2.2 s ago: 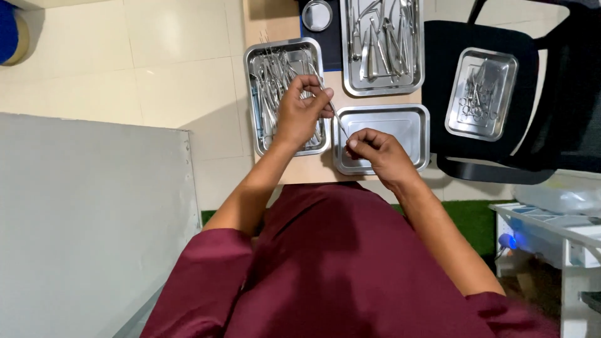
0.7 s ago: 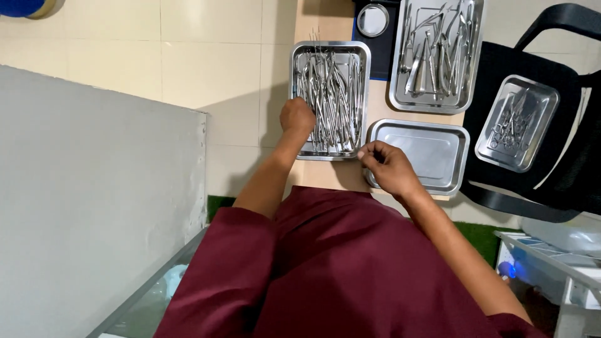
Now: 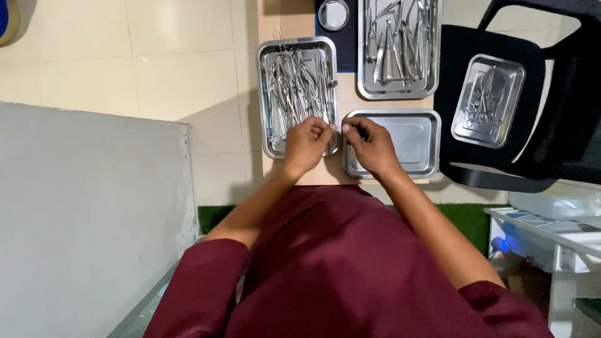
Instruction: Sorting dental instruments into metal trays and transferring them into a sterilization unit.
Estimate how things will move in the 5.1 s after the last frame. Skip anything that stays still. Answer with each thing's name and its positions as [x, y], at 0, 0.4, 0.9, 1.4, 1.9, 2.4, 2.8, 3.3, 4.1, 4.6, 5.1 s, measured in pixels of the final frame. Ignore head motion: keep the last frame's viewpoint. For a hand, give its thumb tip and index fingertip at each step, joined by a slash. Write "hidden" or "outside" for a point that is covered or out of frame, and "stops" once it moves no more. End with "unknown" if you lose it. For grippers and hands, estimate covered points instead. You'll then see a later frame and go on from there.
dental mouth mirror: [334, 115] [368, 127] [399, 131] [398, 126] stops
thin dental probe: hidden hidden hidden hidden hidden hidden [313, 120] [382, 110] [394, 140] [393, 140] [389, 139]
double-ended dental explorer: hidden hidden hidden hidden hidden hidden [308, 133] [355, 147] [279, 116] hidden hidden
left hand: [332, 126]/[326, 129] [356, 152]/[352, 145] [296, 136]/[292, 136] [279, 128]/[276, 125] [292, 118]/[277, 112] [279, 113]/[275, 107] [320, 120]/[322, 108] [361, 143]/[364, 127] [284, 119]/[279, 109] [279, 120]/[274, 104] [287, 119]/[284, 104]
right hand: [345, 129]/[343, 126] [366, 130]/[368, 128] [396, 136]/[391, 131] [393, 136]/[391, 127] [376, 137]/[376, 134] [350, 143]/[352, 141] [343, 126]/[342, 122] [372, 115]/[368, 116] [387, 143]/[383, 139] stops

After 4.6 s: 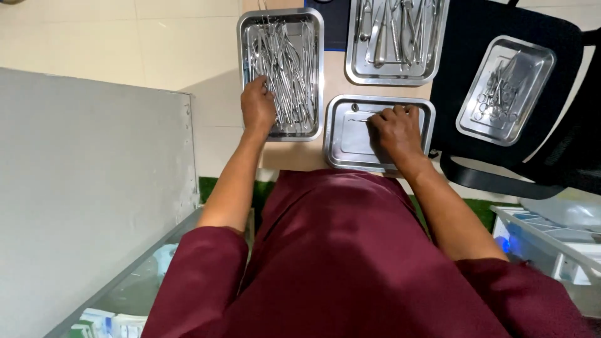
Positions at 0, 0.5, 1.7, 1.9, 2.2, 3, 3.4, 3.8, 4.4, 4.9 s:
thin dental probe: hidden hidden hidden hidden hidden [295, 80] [297, 84] [329, 112] [382, 130] [388, 129]
left hand: [268, 94]/[264, 77] [275, 93]/[273, 77] [293, 89]/[291, 70] [290, 86]/[290, 69] [300, 86]/[302, 83] [304, 77]/[299, 82] [300, 78]/[299, 82] [322, 100]/[324, 101] [311, 118]/[311, 113] [300, 118]/[299, 115]
right hand: [374, 124]/[373, 121] [374, 125]/[370, 121] [352, 135]/[353, 129] [345, 136]/[347, 130] [336, 138]/[336, 131] [341, 143]/[343, 138] [342, 141]/[344, 135] [337, 129]/[339, 119] [388, 135]/[384, 131] [390, 131]/[385, 127]

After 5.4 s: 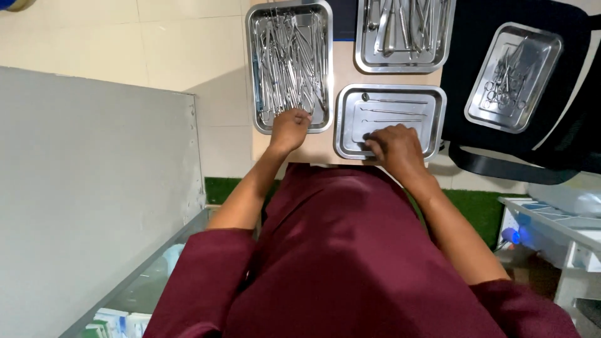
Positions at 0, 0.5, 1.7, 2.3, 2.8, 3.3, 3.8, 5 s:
steel dental tweezers: hidden hidden hidden hidden hidden hidden [298, 55] [341, 81]
left hand: [309, 118]/[307, 116] [321, 131]/[320, 130] [314, 123]/[313, 106] [317, 72]/[308, 73] [305, 72]/[304, 69] [314, 70]/[308, 67] [304, 65]/[304, 61] [341, 75]/[338, 57]
right hand: [369, 143]/[371, 139] [332, 171]/[337, 169] [337, 168]/[341, 163] [341, 165]/[346, 161] [347, 166]/[353, 160] [348, 170]/[351, 165] [351, 164]/[354, 152] [360, 108]/[363, 94]

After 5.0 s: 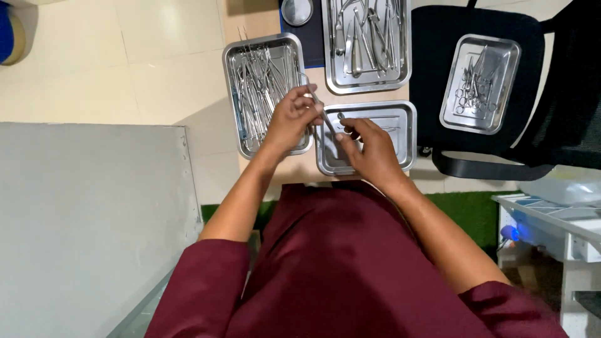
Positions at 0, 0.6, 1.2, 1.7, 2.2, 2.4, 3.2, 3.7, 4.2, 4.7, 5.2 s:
shallow steel tray: [365, 138] [365, 138] [365, 138] [365, 138] [365, 138] [365, 138] [365, 138] [374, 142] [372, 141] [373, 143] [390, 143]
steel dental tweezers: [320, 111] [340, 113] [346, 132] [383, 155] [381, 156] [382, 153] [373, 146] stops
left hand: [320, 106]/[316, 89] [333, 104]/[335, 106] [336, 119]/[334, 119] [331, 139]/[327, 128] [321, 147]/[315, 140] [321, 152]/[315, 145] [322, 152]/[316, 145] [332, 152]/[323, 140] [338, 151]/[326, 144] [339, 153]/[326, 149] [352, 159]/[343, 144]
right hand: [339, 137]/[341, 123] [350, 133]/[350, 131] [354, 144]/[351, 149] [395, 155]/[393, 149] [387, 156]/[387, 150] [386, 151]/[386, 148] [388, 151]/[386, 149] [422, 142]/[433, 135] [421, 145]/[433, 141] [423, 146]/[433, 142] [459, 151]/[459, 142]

